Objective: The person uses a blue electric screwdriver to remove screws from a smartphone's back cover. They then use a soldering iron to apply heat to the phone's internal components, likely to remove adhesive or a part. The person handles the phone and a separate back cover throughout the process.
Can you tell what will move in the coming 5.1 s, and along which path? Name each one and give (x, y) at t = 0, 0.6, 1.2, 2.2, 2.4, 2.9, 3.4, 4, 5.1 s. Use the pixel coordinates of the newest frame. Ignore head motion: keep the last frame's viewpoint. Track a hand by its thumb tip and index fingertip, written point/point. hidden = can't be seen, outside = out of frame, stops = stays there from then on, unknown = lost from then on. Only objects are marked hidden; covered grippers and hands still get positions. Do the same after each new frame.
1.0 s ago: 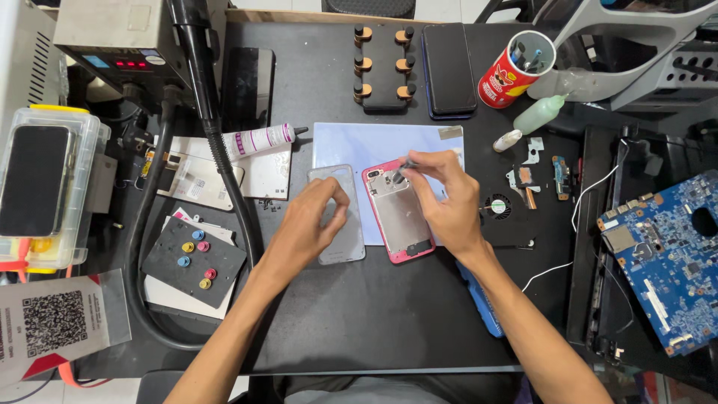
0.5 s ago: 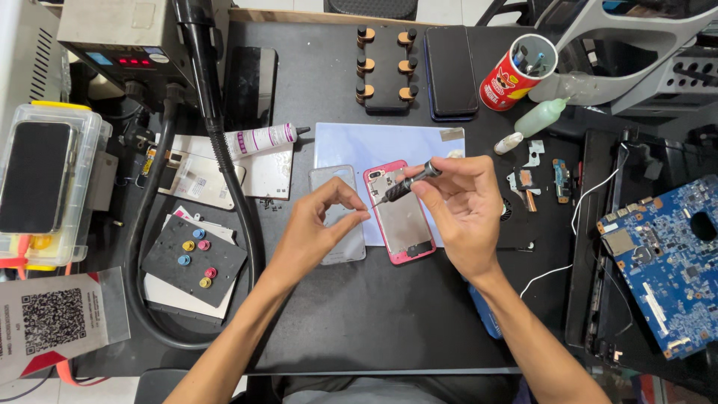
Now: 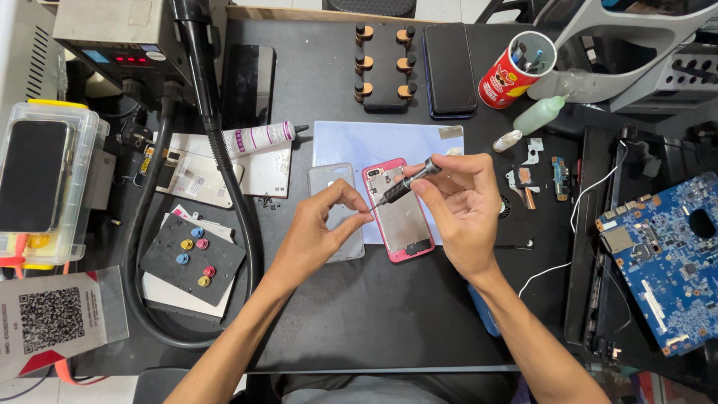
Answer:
black and silver precision screwdriver: (403, 186) (401, 189) (403, 189) (447, 223) (454, 227) (450, 227) (450, 229) (446, 228) (453, 229)
left hand: (369, 220)/(361, 210) (370, 218)/(363, 210) (368, 216)/(363, 208) (413, 265)/(411, 213) (415, 269)/(422, 224) (416, 261)/(428, 225) (413, 257)/(425, 223) stops
right hand: (418, 186)/(438, 162) (416, 191)/(433, 171) (417, 191)/(439, 171) (454, 226)/(466, 215) (462, 231)/(472, 219) (453, 232)/(461, 222) (448, 229)/(464, 225) (447, 234)/(461, 228) (453, 230)/(476, 226)

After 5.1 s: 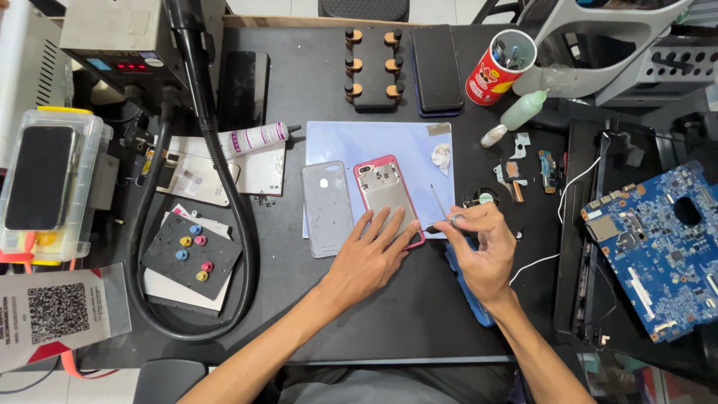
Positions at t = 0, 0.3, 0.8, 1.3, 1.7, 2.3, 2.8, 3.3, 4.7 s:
black and silver precision screwdriver: (440, 226) (436, 223) (437, 224) (437, 223) (436, 220) (439, 221) (438, 224) (432, 225) (419, 233)
left hand: (402, 256)/(415, 222) (402, 256)/(415, 221) (402, 255)/(416, 222) (402, 256)/(415, 221) (406, 255)/(410, 220) (403, 259)/(408, 231) (403, 260)/(409, 231) (401, 260)/(407, 231) (412, 259)/(412, 237)
right hand: (440, 227)/(461, 222) (437, 231)/(449, 223) (440, 224)/(453, 217) (434, 227)/(450, 217) (441, 226)/(452, 214) (446, 224)/(458, 213) (439, 227)/(454, 218) (432, 234)/(444, 221) (420, 232)/(434, 214)

